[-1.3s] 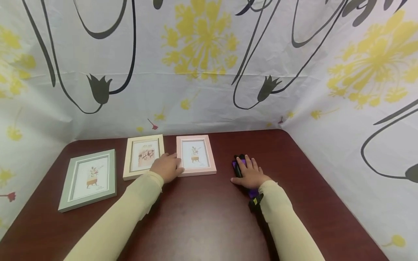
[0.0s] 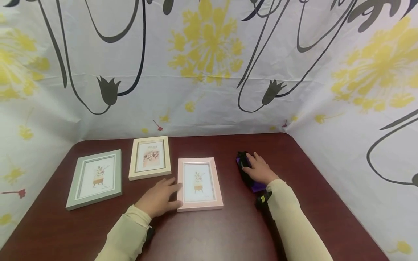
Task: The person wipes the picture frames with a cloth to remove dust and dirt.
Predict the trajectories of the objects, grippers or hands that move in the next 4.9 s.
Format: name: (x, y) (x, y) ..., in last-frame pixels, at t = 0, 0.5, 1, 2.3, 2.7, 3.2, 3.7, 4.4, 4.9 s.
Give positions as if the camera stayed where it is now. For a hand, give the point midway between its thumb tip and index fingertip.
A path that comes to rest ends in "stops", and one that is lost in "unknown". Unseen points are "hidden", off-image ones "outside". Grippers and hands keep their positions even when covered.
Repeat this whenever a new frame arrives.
purple and black cloth: (251, 172) (249, 171) (238, 163) (211, 178) (210, 179) (209, 190) (209, 193) (207, 173) (208, 181)
right hand: (248, 161) (246, 167) (236, 160) (209, 178) (209, 180) (211, 191) (212, 194) (209, 173) (210, 182)

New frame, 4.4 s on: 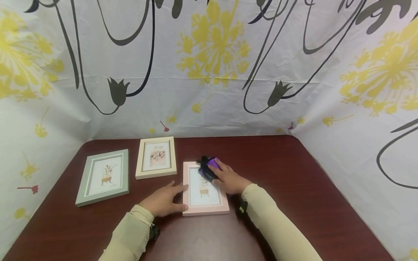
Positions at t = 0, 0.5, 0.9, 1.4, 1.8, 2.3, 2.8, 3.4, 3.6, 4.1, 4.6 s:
purple and black cloth: (213, 172) (214, 180) (216, 191) (215, 189) (213, 176) (213, 174) (213, 183) (213, 190) (214, 190) (210, 193) (203, 205)
right hand: (215, 173) (215, 182) (217, 195) (217, 191) (215, 178) (214, 175) (214, 186) (215, 194) (215, 193) (214, 195) (206, 208)

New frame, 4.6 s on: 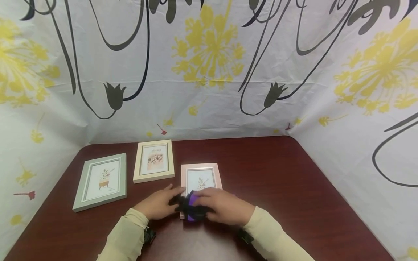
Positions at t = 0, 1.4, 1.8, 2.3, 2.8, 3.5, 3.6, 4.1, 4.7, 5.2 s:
purple and black cloth: (200, 207) (206, 210) (207, 211) (216, 208) (205, 213) (212, 203) (212, 203) (218, 172) (209, 171) (200, 171)
right hand: (203, 210) (207, 216) (208, 216) (219, 214) (203, 221) (214, 208) (215, 208) (219, 171) (211, 172) (203, 174)

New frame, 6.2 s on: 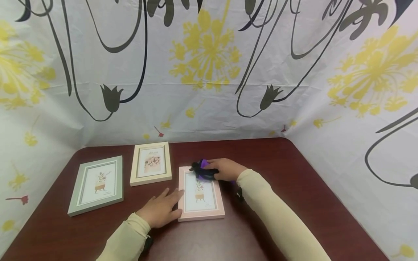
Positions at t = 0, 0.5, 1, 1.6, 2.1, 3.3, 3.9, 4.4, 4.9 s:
purple and black cloth: (211, 173) (196, 174) (211, 171) (196, 174) (202, 172) (195, 180) (204, 179) (215, 172) (237, 175)
right hand: (211, 173) (197, 176) (212, 170) (197, 176) (204, 171) (198, 182) (207, 180) (218, 170) (237, 173)

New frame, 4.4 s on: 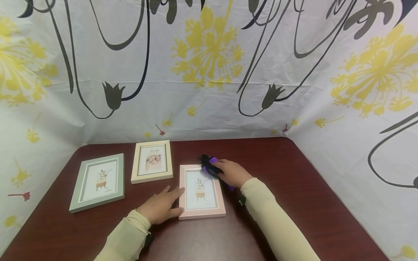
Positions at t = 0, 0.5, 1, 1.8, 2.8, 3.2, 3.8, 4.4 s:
pink picture frame: (201, 190) (201, 190) (201, 190) (200, 190) (203, 186) (206, 173) (209, 158) (209, 158)
purple and black cloth: (216, 171) (238, 175) (240, 176) (248, 178) stops
right hand: (219, 169) (238, 172) (241, 175) (249, 179) stops

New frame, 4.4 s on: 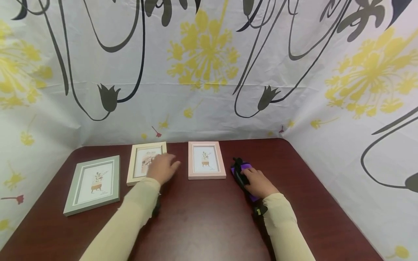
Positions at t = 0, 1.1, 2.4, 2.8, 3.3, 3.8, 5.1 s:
cream picture frame: (148, 162) (156, 171) (161, 189) (165, 206) (180, 211) (194, 206) (201, 206)
purple and black cloth: (246, 178) (245, 179) (246, 179) (245, 178) (245, 179) (245, 178) (233, 171)
left hand: (180, 159) (140, 183) (147, 191) (151, 210) (165, 213) (179, 208) (186, 209)
right hand: (248, 179) (247, 180) (247, 178) (247, 177) (247, 177) (247, 177) (236, 169)

